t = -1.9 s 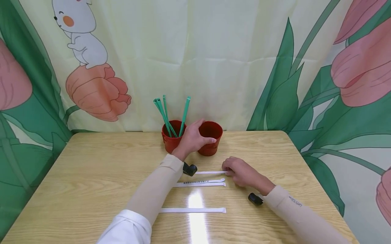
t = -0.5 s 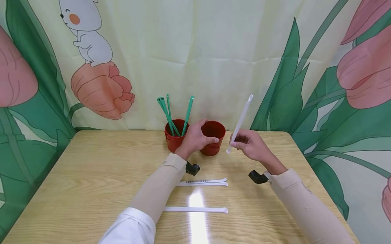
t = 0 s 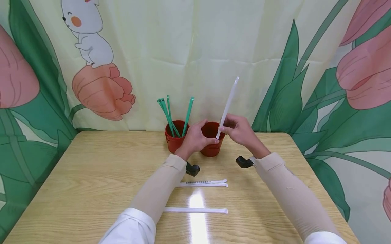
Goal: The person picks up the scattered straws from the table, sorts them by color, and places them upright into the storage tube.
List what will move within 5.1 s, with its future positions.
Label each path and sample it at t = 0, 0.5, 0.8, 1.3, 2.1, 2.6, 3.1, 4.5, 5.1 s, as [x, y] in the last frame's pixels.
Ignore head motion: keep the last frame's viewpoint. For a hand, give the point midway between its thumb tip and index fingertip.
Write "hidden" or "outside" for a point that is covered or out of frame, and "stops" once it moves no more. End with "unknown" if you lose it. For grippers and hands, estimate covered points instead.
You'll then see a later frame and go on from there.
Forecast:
thin white wrapped straw: [227, 108] [218, 109] [216, 112] [213, 123] stops
white wrapped straw with printed text: [199, 182] [199, 182] [199, 182] [199, 182] [198, 181] [199, 183] [204, 183] [225, 118] [225, 102]
right hand: [221, 126] [217, 128] [216, 131] [222, 137] [214, 182] [218, 184] [230, 183] [226, 139] [223, 123]

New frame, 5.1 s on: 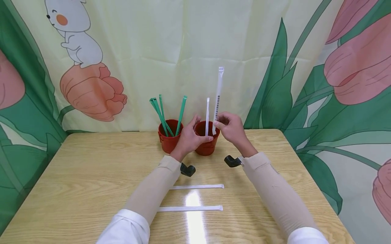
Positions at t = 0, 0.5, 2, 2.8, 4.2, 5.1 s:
white wrapped straw with printed text: [218, 100] [209, 121] stops
plain white wrapped straw: [195, 186] [195, 186] [194, 187] [195, 194] [217, 123] [216, 107]
right hand: [216, 122] [219, 121] [203, 187] [217, 193] [220, 141] [217, 119]

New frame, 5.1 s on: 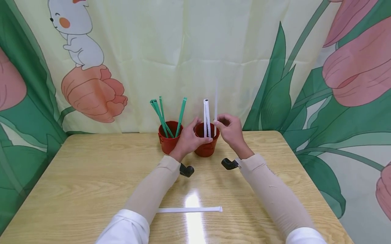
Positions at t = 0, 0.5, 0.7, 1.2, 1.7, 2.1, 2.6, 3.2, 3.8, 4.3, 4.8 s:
plain white wrapped straw: [216, 108] [216, 111] [216, 113] [206, 123] stops
plain white wrapped straw: [189, 209] [189, 209] [189, 209] [189, 209] [189, 209] [189, 209] [180, 214] [186, 219] [198, 198] [206, 168] [213, 146]
right hand: [216, 121] [216, 124] [217, 125] [220, 136] [209, 179] [201, 204] [202, 213] [211, 212] [218, 201] [215, 186] [216, 166]

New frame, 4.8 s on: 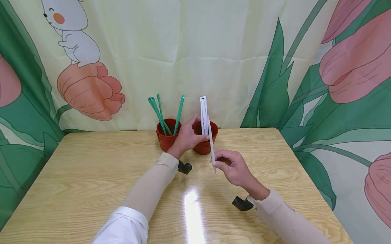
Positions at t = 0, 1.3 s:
plain white wrapped straw: [211, 144] [218, 103]
right hand: [214, 163] [215, 120]

